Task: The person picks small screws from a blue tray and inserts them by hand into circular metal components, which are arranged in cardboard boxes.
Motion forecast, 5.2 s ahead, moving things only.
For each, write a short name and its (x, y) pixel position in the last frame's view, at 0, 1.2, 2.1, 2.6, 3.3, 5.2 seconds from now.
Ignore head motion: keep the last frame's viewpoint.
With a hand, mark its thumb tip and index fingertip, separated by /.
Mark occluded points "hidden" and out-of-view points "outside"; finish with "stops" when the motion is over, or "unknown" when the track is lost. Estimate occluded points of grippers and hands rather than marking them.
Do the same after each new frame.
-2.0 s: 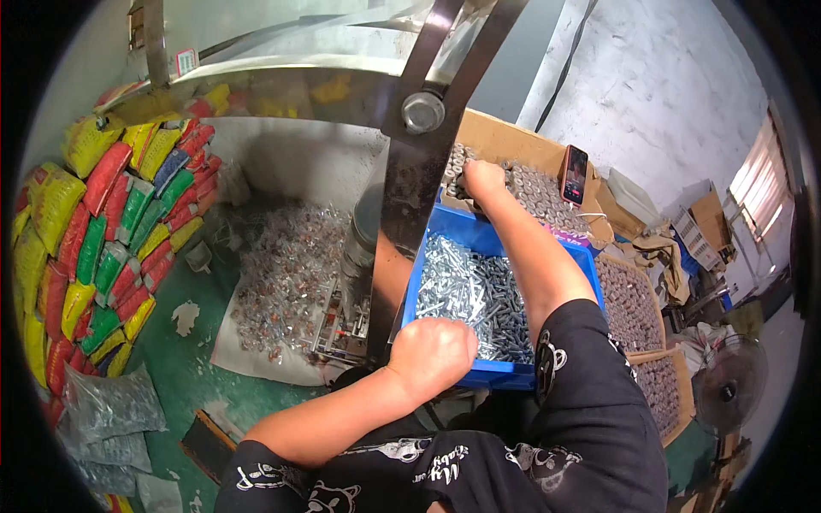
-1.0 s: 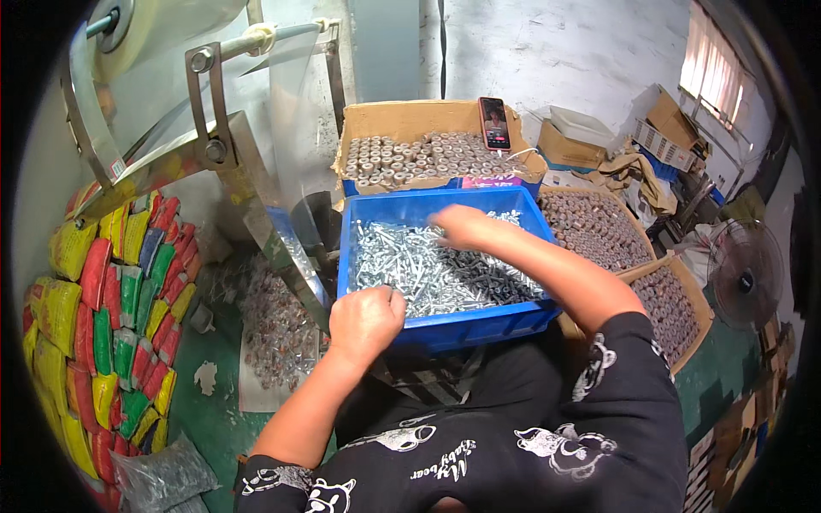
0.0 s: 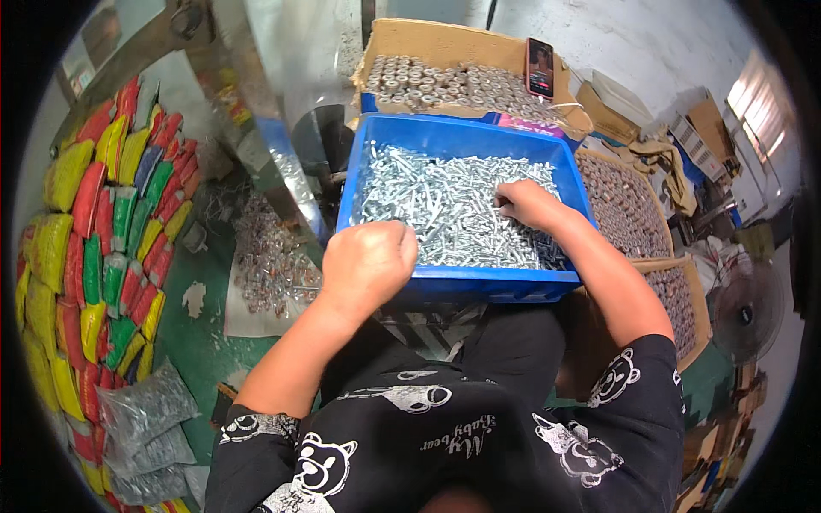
pinch of small silver screws: (502, 203) (428, 163) hidden hidden hidden hidden
handful of metal rings: hidden hidden hidden (616, 283) (588, 188) (316, 124)
left hand: (409, 231)/(392, 248) (413, 235)/(397, 251) (392, 231)/(376, 243) (392, 229)/(371, 243) (391, 231)/(370, 250) (413, 234)/(397, 248)
right hand: (502, 211)/(499, 202) (424, 167)/(423, 160) (506, 154)/(497, 141) (617, 288)/(620, 279) (590, 189)/(588, 180) (309, 130)/(320, 120)

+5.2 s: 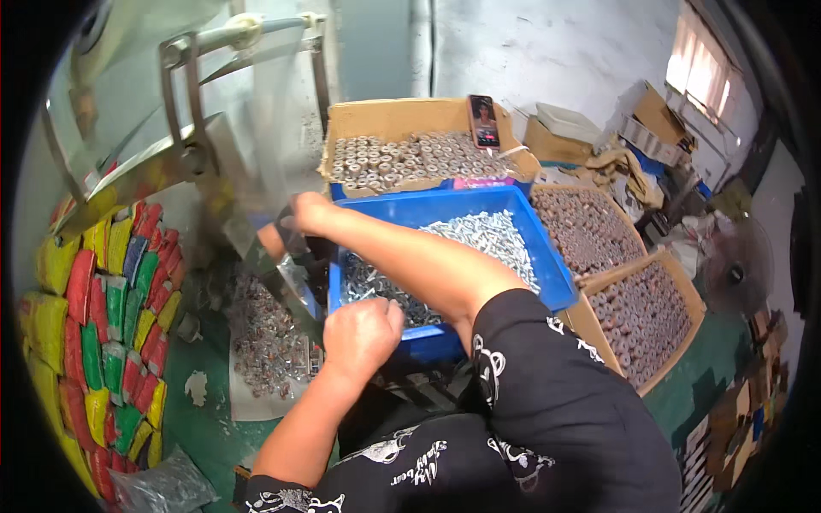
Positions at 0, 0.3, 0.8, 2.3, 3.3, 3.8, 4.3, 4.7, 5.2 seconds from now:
pinch of small silver screws: hidden hidden (458, 264) (323, 209) hidden hidden hidden hidden hidden
handful of metal rings: hidden hidden hidden hidden (614, 305) (547, 216) (497, 166) (382, 172) (300, 210)
left hand: (392, 305)/(381, 320) (378, 305)/(367, 319) (377, 304)/(364, 318) (394, 308)/(382, 323) (371, 305)/(354, 322) (368, 310)/(356, 328) (379, 314)/(369, 330) (395, 309)/(383, 326) (391, 303)/(381, 319)
right hand: (284, 225)/(292, 214) (447, 261)/(441, 248) (466, 273)/(460, 271) (318, 199)/(317, 199) (613, 308)/(613, 298) (544, 228)/(547, 214) (487, 145)/(487, 155) (377, 166)/(385, 160) (298, 220)/(306, 208)

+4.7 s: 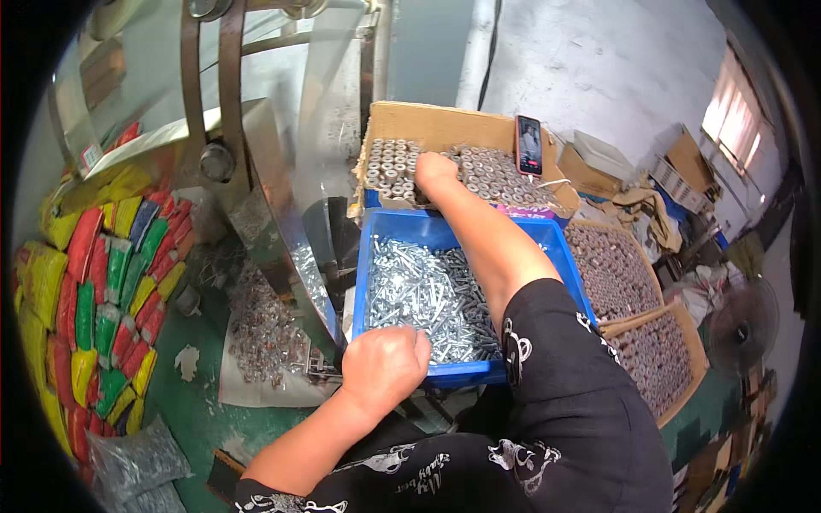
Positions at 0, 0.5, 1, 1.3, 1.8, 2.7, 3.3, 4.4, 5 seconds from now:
handful of metal rings: (422, 181) (333, 208) hidden hidden hidden hidden hidden hidden hidden
pinch of small silver screws: hidden hidden (493, 284) (491, 279) (500, 254) (366, 232) hidden hidden hidden
handful of metal rings: hidden hidden hidden hidden hidden hidden hidden (558, 241) (580, 201)
left hand: (424, 336)/(408, 351) (421, 329)/(406, 342) (408, 326)/(392, 338) (407, 328)/(391, 339) (418, 327)/(404, 342) (415, 334)/(399, 348) (403, 324)/(382, 339) (392, 331)/(376, 347) (414, 335)/(399, 351)
right hand: (418, 173)/(427, 168) (329, 218)/(339, 207) (493, 297)/(491, 277) (493, 287)/(489, 280) (492, 232)/(489, 239) (361, 240)/(370, 245) (604, 290)/(600, 284) (561, 242)/(559, 234) (581, 173)/(574, 177)

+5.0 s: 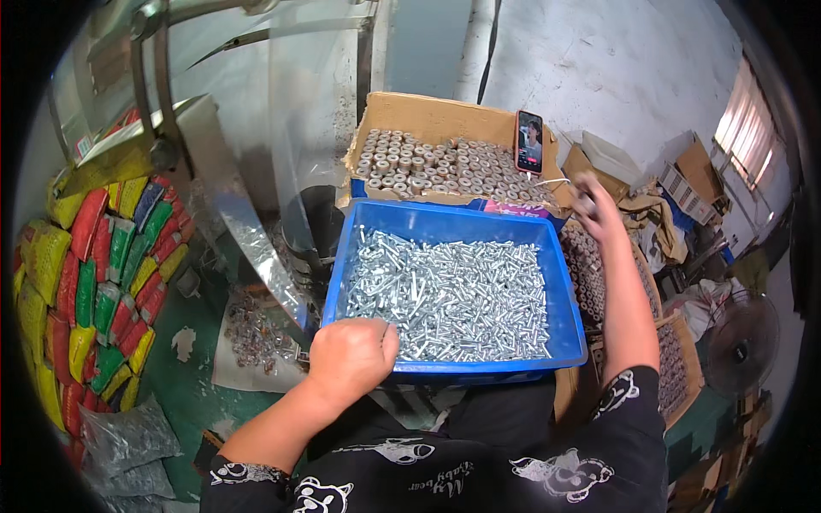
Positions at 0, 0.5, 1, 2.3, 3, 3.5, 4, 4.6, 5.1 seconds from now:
handful of metal rings: (584, 204) (414, 171) (335, 212) hidden hidden hidden hidden hidden hidden
left hand: (392, 329)/(375, 343) (398, 330)/(382, 344) (392, 325)/(378, 336) (440, 167)/(432, 149) (422, 151)/(412, 145) (430, 159)/(419, 150) (437, 147)/(417, 142) (402, 139)/(375, 128) (410, 137)/(386, 132)
right hand: (586, 175)/(579, 178) (413, 170)/(417, 168) (335, 220)/(332, 204) (487, 291)/(484, 279) stops

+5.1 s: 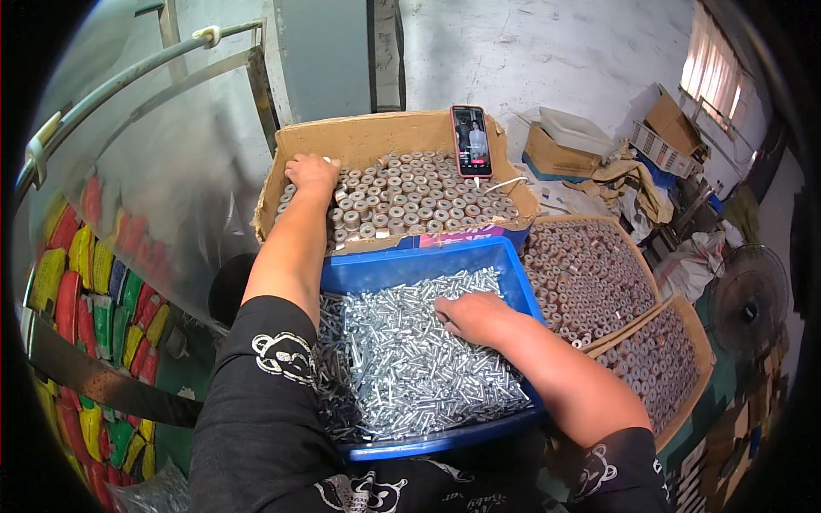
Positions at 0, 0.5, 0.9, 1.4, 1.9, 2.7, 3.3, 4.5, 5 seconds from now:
pinch of small silver screws: (441, 315) (438, 312) (460, 275) (469, 279) (420, 268) (352, 282) (251, 261) hidden hidden
handful of metal rings: hidden hidden hidden hidden hidden hidden hidden (629, 348) (562, 282)
left hand: (335, 163)/(310, 162) (344, 174)/(336, 168) (347, 180)/(335, 161) (373, 353)/(367, 317) (333, 410)/(325, 411) (333, 414)/(324, 419) (327, 410)/(315, 416) (319, 411)/(304, 422) (323, 414)/(312, 425)
right hand: (452, 326)/(448, 313) (448, 321)/(445, 313) (466, 281)/(462, 271) (463, 278)/(466, 276) (417, 272)/(420, 264) (350, 286)/(360, 284) (247, 267)/(267, 265) (626, 355)/(628, 338) (558, 270)/(563, 267)

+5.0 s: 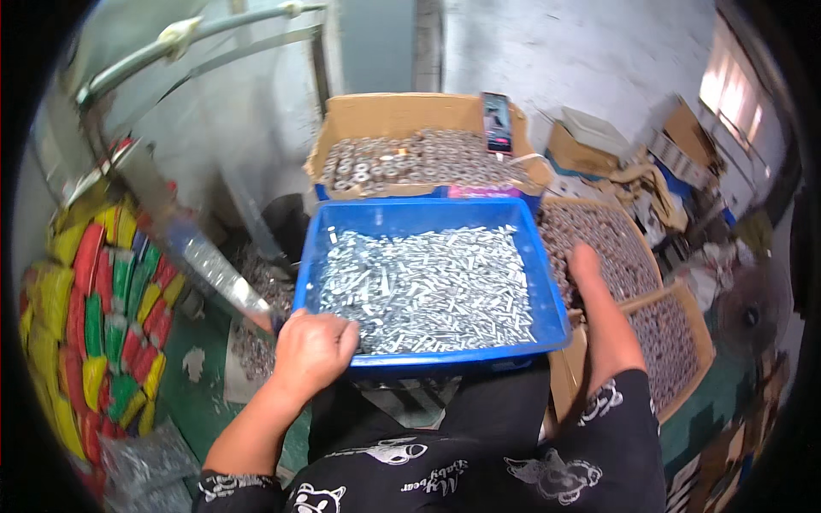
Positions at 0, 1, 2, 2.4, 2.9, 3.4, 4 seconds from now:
handful of metal rings: (575, 260) (412, 145) hidden hidden hidden hidden hidden
pinch of small silver screws: hidden hidden hidden (467, 275) (471, 260) (404, 238) (298, 207)
left hand: (354, 326)/(340, 339) (370, 332)/(356, 346) (363, 323)/(352, 331) (358, 320)/(345, 329) (356, 318)/(346, 330) (364, 321)/(353, 334) (363, 322)/(352, 333)
right hand: (571, 248)/(577, 247) (422, 145)/(396, 143) (354, 229)/(346, 215) (468, 294)/(460, 269) (468, 264)/(468, 258) (390, 244)/(407, 232) (289, 201)/(295, 214)

